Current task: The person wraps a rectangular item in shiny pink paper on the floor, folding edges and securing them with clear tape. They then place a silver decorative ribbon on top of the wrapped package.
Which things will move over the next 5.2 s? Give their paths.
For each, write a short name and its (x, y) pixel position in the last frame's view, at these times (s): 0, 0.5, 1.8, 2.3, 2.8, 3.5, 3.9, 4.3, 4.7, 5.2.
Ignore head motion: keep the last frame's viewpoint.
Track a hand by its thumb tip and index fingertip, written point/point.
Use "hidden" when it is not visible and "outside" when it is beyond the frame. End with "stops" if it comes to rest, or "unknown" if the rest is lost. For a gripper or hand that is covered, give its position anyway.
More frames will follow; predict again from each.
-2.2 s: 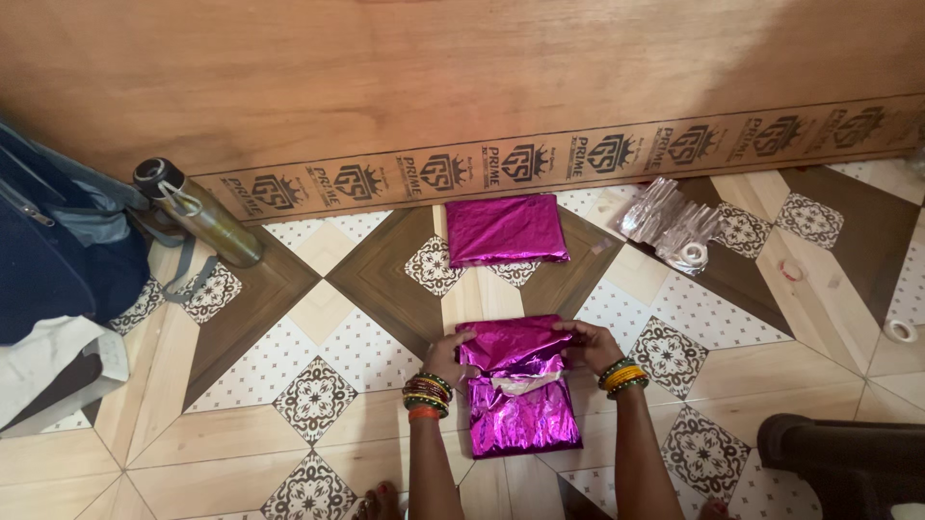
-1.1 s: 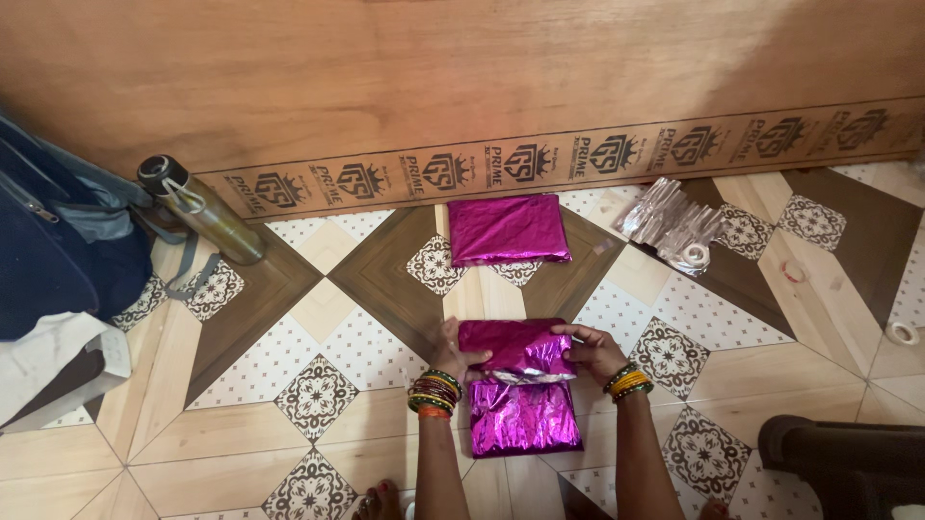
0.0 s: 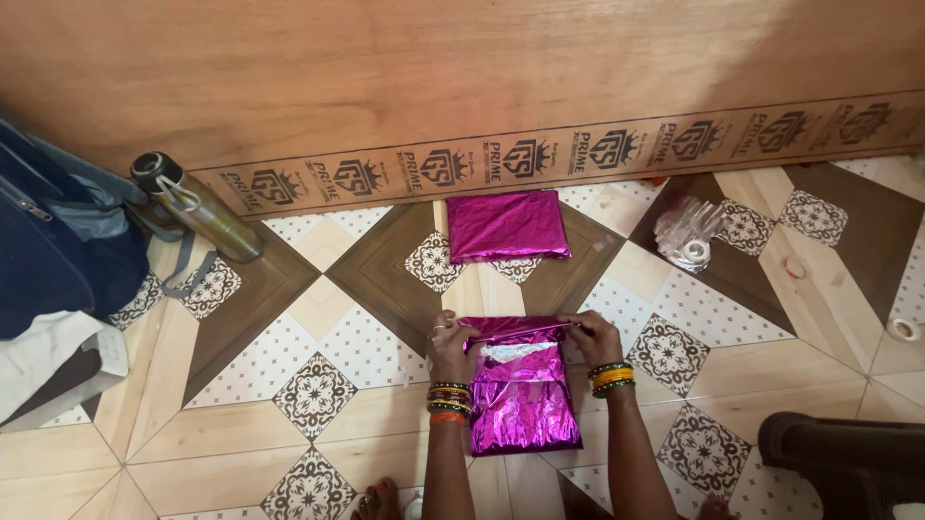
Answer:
left hand: (482, 345)/(474, 336) (472, 348)/(465, 337) (451, 352)/(450, 342) (462, 341)/(459, 346) (460, 362)/(441, 341) (454, 336)/(449, 356) (455, 346)/(451, 345) (459, 354)/(453, 350) (463, 360)/(447, 348) (469, 367)/(461, 356)
right hand: (569, 329)/(563, 316) (578, 327)/(562, 327) (558, 335)/(558, 324) (558, 335)/(558, 323) (558, 335)/(559, 325) (561, 336)/(559, 335) (563, 333)/(558, 338) (561, 339)/(560, 347) (559, 344)/(567, 338) (558, 346)/(560, 344)

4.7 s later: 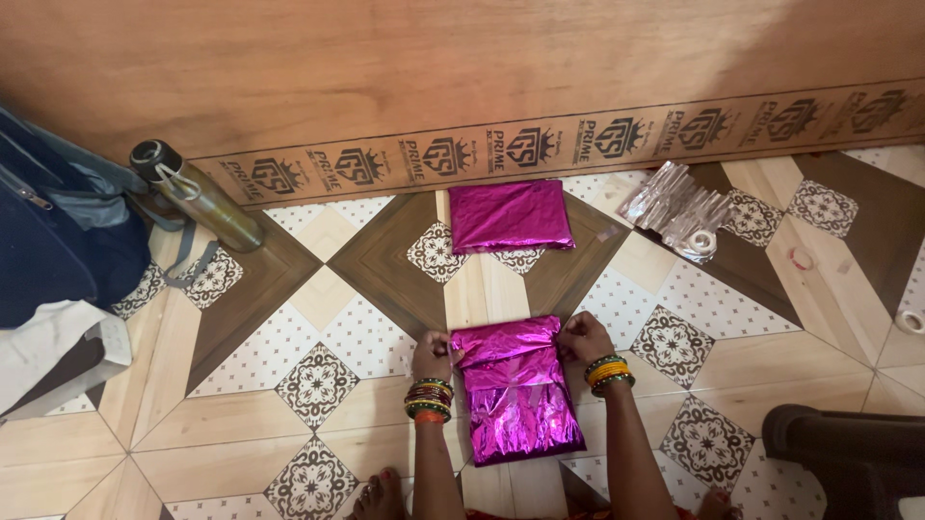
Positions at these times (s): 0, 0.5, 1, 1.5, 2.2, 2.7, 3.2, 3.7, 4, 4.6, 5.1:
shiny pink foil-wrapped package: (517, 390) (517, 391) (514, 370) (513, 374) (506, 370) stops
left hand: (464, 352)/(448, 339) (469, 359)/(462, 348) (463, 339)/(453, 323) (461, 336)/(458, 330) (547, 347)/(537, 312) (544, 350)/(532, 316) (544, 350)/(531, 315) (540, 347)/(522, 313) (541, 348)/(524, 315) (535, 337)/(530, 318) (538, 334)/(531, 319)
right hand: (561, 335)/(569, 330) (560, 338)/(562, 336) (563, 324)/(564, 320) (562, 328)/(561, 329) (558, 330)/(558, 330) (576, 322)/(570, 320) (565, 325)/(568, 319) (556, 322)/(560, 319) (557, 325)/(561, 324) (560, 328)/(561, 327) (550, 328)/(550, 336)

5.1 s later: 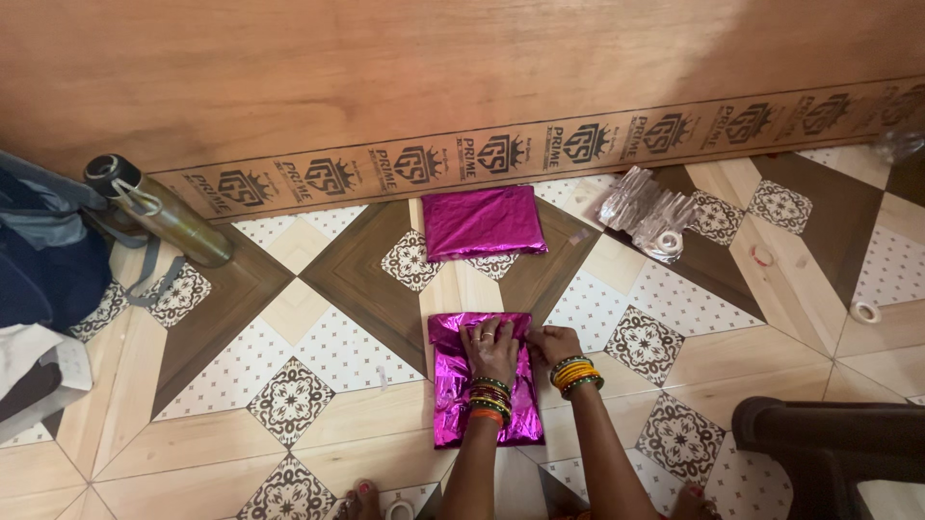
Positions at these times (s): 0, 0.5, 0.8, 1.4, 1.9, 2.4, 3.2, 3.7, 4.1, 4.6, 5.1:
left hand: (516, 339)/(509, 324) (520, 352)/(509, 325) (520, 346)/(511, 325) (522, 347)/(519, 324) (521, 348)/(522, 337) (526, 356)/(522, 340) (530, 368)/(524, 342) (532, 369)/(526, 346) (532, 370)/(524, 349) (531, 374)/(521, 354) (530, 370)/(522, 342)
right hand: (527, 332)/(528, 340) (525, 327)/(532, 340) (526, 329)/(529, 339) (531, 313)/(534, 326) (534, 314)/(535, 321) (534, 313)/(535, 321) (532, 314)/(537, 317) (535, 346)/(531, 346) (533, 353)/(525, 346) (530, 357)/(526, 351) (550, 328)/(545, 328)

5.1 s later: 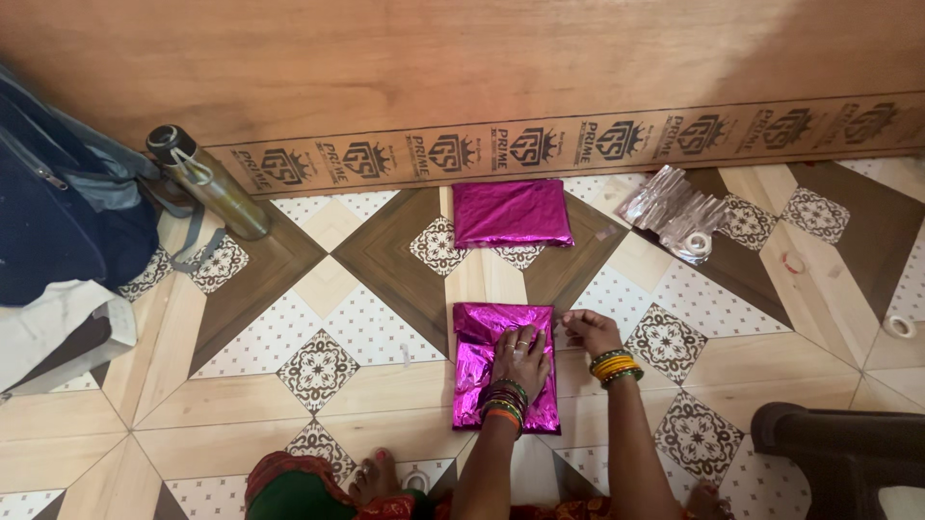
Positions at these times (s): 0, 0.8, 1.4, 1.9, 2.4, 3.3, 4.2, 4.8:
left hand: (548, 357)/(541, 330) (546, 357)/(539, 333) (547, 357)/(540, 332) (546, 357)/(541, 330) (547, 356)/(540, 330) (545, 360)/(542, 329) (465, 313)/(451, 318) (459, 322)/(454, 328)
right hand: (570, 319)/(565, 319) (548, 321)/(552, 321) (550, 323)/(557, 324) (553, 318)/(562, 332) (564, 317)/(564, 322) (553, 314)/(571, 302) (508, 329)/(512, 310) (509, 332)/(511, 322)

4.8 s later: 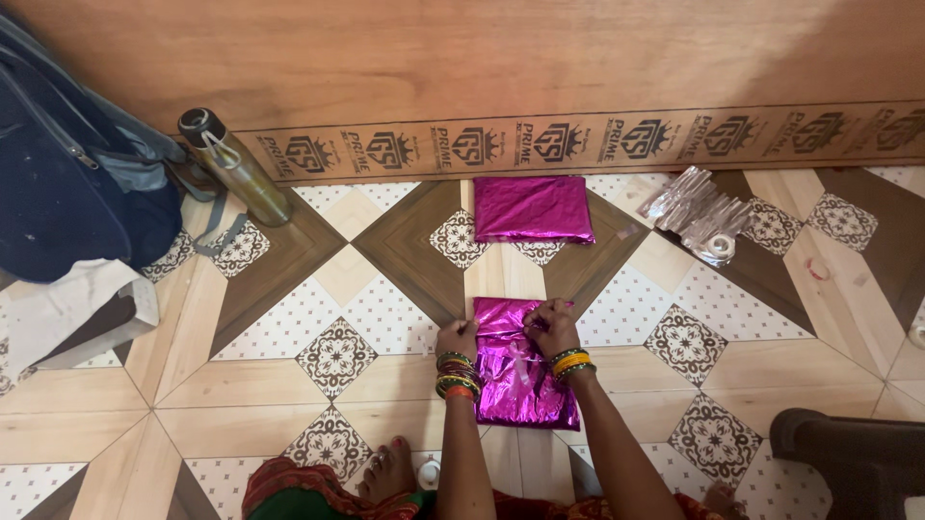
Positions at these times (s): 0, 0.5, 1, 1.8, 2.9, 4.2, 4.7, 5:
right hand: (527, 331)/(529, 321) (527, 330)/(526, 319) (491, 344)/(492, 321) (494, 334)/(494, 324) (494, 344)/(495, 332) (484, 346)/(492, 340) (482, 347)/(486, 343) (484, 351)/(485, 347)

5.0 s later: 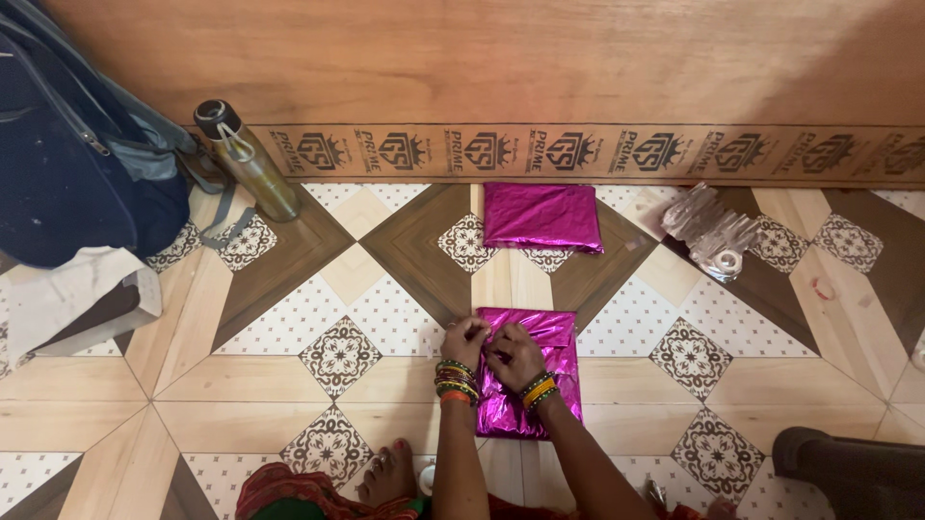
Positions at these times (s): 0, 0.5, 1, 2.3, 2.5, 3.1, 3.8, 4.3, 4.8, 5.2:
right hand: (491, 356)/(492, 351) (539, 346)/(531, 341) (519, 362)/(520, 347) (493, 323)/(493, 319) (485, 321)/(485, 318) (477, 323)/(472, 314) (485, 352)/(481, 341) (494, 344)/(494, 341) (503, 352)/(501, 345) (509, 353)/(504, 348)

